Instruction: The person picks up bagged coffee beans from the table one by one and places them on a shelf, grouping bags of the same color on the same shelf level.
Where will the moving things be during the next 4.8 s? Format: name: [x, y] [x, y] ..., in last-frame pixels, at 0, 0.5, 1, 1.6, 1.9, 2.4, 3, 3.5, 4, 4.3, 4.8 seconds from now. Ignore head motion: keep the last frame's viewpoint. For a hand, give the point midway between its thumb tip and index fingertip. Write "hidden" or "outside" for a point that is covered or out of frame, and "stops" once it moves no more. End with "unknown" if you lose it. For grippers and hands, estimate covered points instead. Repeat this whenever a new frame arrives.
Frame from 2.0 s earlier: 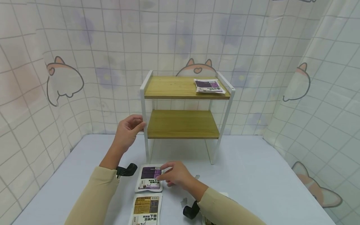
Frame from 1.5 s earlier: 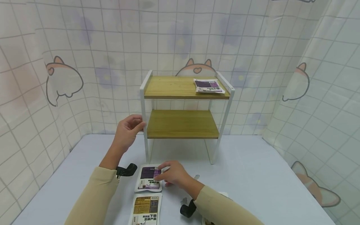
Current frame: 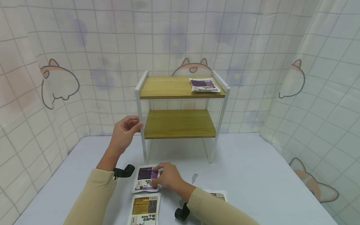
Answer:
purple and white coffee bag: [146, 179] [146, 179] [146, 179] [147, 179] [147, 178] [148, 177] [149, 177] [150, 177] [151, 176] [151, 175] [153, 173]

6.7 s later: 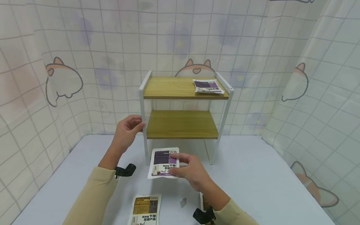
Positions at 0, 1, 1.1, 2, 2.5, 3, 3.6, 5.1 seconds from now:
purple and white coffee bag: [164, 163] [167, 155] [167, 154] [168, 143] [167, 138] [168, 132] [168, 127] [164, 109]
right hand: [169, 161] [172, 153] [173, 152] [174, 142] [174, 138] [175, 131] [175, 126] [171, 108]

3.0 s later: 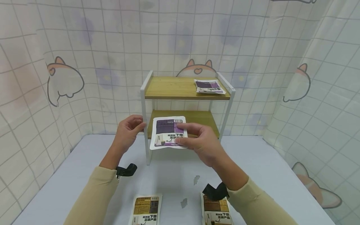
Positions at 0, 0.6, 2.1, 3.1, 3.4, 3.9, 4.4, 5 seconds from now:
purple and white coffee bag: [169, 133] [169, 128] [166, 110] [164, 99] [163, 98] [163, 95] stops
right hand: [176, 132] [176, 126] [172, 109] [171, 98] [171, 97] [170, 95] [170, 94] [167, 97]

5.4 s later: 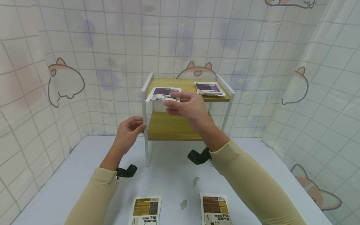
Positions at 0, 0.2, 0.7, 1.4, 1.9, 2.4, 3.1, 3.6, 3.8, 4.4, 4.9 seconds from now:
right hand: [167, 98] [168, 98] [168, 97] [169, 96] [167, 95] [166, 95] [169, 96] [176, 106] [179, 114] [190, 141] [202, 158]

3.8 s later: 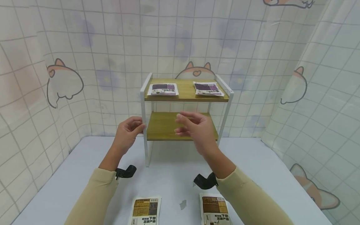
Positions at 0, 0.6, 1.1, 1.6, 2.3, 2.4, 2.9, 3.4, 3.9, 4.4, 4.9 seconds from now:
right hand: [178, 115] [189, 141] [201, 158] [214, 177] [220, 192] [219, 192] [219, 199] [216, 202] [215, 203] stops

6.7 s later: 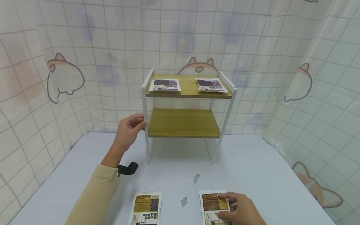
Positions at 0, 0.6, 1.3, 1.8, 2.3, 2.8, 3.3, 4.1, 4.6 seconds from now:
brown and white coffee bag: [215, 209] [215, 207] [214, 200] [211, 191] [209, 181] [207, 172] [206, 166] [204, 156] [204, 148]
right hand: [215, 201] [214, 199] [213, 192] [212, 185] [210, 177] [209, 169] [209, 163] [208, 153] [208, 146]

